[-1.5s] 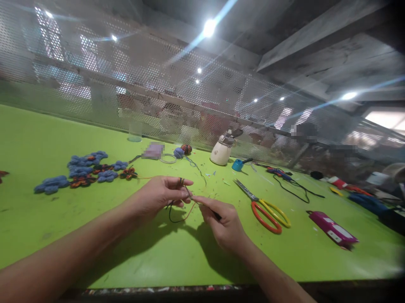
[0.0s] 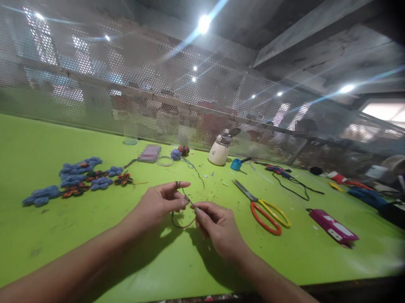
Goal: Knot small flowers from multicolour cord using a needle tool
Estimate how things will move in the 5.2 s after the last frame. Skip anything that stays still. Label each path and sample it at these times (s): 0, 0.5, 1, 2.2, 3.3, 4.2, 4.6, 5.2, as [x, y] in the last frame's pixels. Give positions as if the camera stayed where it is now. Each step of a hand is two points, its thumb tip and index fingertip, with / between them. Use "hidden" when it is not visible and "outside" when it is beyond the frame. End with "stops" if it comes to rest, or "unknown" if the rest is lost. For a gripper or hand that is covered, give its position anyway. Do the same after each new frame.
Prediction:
green-handled crochet needle: [199, 212] [197, 212] [182, 214] [196, 202] [197, 211] [191, 210] [194, 203] [202, 204]
black and orange multicolour cord: [184, 210] [183, 210] [179, 195] [177, 200] [178, 211] [186, 195] [182, 198] [180, 198]
left hand: [191, 202]/[190, 185] [189, 205]/[191, 190] [182, 193]/[185, 183] [183, 195]/[183, 187] [185, 208]/[186, 207] [189, 193]/[188, 180] [185, 192]/[184, 182] [181, 194]/[177, 194]
right hand: [196, 210]/[189, 210] [193, 212]/[188, 213] [179, 195]/[181, 206] [200, 204]/[193, 207] [203, 211]/[198, 217] [191, 198]/[187, 206] [195, 202]/[192, 208] [199, 207]/[193, 208]

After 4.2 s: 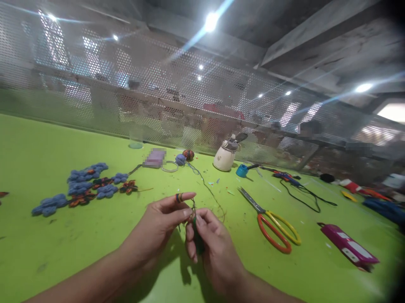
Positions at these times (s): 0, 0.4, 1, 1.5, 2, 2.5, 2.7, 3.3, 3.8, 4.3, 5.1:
green-handled crochet needle: [196, 229] [200, 220] [208, 222] [199, 227] [200, 217] [203, 220] [201, 226] [209, 216] [204, 219] [201, 221] [201, 224]
left hand: [195, 211]/[194, 194] [190, 210]/[190, 198] [187, 213]/[183, 212] [191, 214]/[192, 184] [191, 211]/[190, 185] [188, 214]/[194, 197] [189, 216]/[198, 192] [184, 204]/[188, 183] [189, 211]/[192, 200] [191, 216]/[196, 201] [193, 215]/[196, 195]
right hand: [196, 216]/[192, 223] [201, 220]/[197, 225] [205, 225]/[199, 226] [194, 214]/[194, 222] [201, 218]/[197, 223] [199, 220]/[196, 225] [196, 213]/[197, 221] [206, 220]/[200, 218] [201, 211]/[201, 218] [198, 213]/[196, 216] [202, 211]/[199, 217]

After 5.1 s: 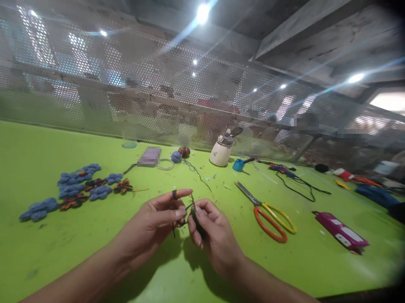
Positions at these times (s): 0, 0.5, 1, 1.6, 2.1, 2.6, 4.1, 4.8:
green-handled crochet needle: [196, 219] [195, 216] [201, 214] [194, 218] [197, 214] [204, 212] [197, 216] [198, 217]
black and orange multicolour cord: [185, 210] [182, 210] [177, 209] [182, 215] [183, 213] [177, 210] [182, 217] [184, 211]
left hand: [187, 210]/[190, 191] [181, 209]/[187, 191] [174, 205]/[179, 193] [185, 218]/[186, 181] [186, 214]/[185, 176] [173, 205]/[178, 169] [183, 223]/[185, 180] [183, 210]/[187, 189]
right hand: [196, 206]/[194, 213] [196, 210]/[195, 215] [200, 220]/[193, 217] [191, 210]/[193, 218] [197, 206]/[196, 212] [201, 216]/[196, 215] [192, 215]/[182, 206] [194, 209]/[187, 201]

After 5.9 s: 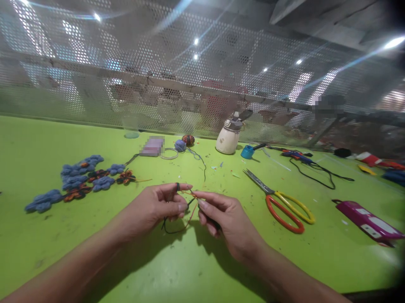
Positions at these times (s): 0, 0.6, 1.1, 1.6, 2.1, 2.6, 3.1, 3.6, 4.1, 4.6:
left hand: [190, 204]/[191, 188] [193, 204]/[192, 187] [187, 204]/[188, 185] [184, 205]/[191, 186] [184, 210]/[192, 195] stops
right hand: [198, 202]/[190, 194] [197, 203]/[190, 194] [199, 203]/[190, 195] [202, 206]/[189, 197] [209, 216]/[187, 206] [214, 216]/[189, 206] [206, 212]/[191, 202] [200, 208]/[189, 197] [209, 211]/[191, 201] [214, 219]/[190, 213]

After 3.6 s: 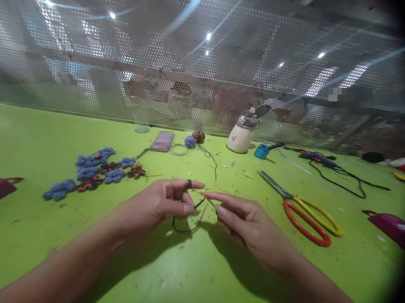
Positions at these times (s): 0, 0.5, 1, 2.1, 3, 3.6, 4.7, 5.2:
green-handled crochet needle: [216, 208] [220, 209] [216, 215] [216, 213] [213, 216] [212, 213] [217, 213] [218, 205]
left hand: [199, 210]/[205, 188] [195, 209]/[205, 189] [198, 211]/[208, 192] [200, 209]/[205, 195] [196, 209]/[203, 208] [201, 201]/[207, 181] [194, 207]/[188, 203] [199, 206]/[202, 193]
right hand: [214, 209]/[201, 196] [223, 213]/[204, 201] [229, 222]/[203, 214] [230, 220]/[204, 211] [230, 223]/[202, 211] [207, 206]/[199, 197] [214, 217]/[198, 206] [215, 206]/[204, 196]

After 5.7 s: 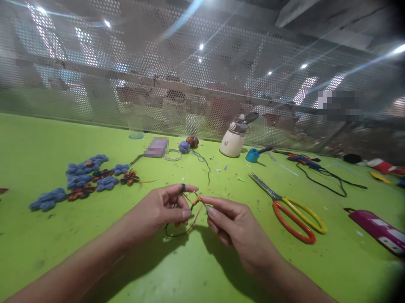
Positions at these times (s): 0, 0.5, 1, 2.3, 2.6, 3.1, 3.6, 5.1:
left hand: [194, 211]/[198, 190] [194, 211]/[198, 193] [191, 205]/[193, 204] [196, 208]/[192, 186] [197, 210]/[195, 188] [199, 208]/[204, 191] [202, 208]/[197, 186] [199, 208]/[193, 186]
right hand: [205, 208]/[195, 197] [207, 210]/[196, 196] [205, 216]/[191, 204] [202, 214]/[193, 202] [200, 215]/[191, 206] [200, 206]/[195, 203] [207, 210]/[199, 206] [210, 212]/[205, 216]

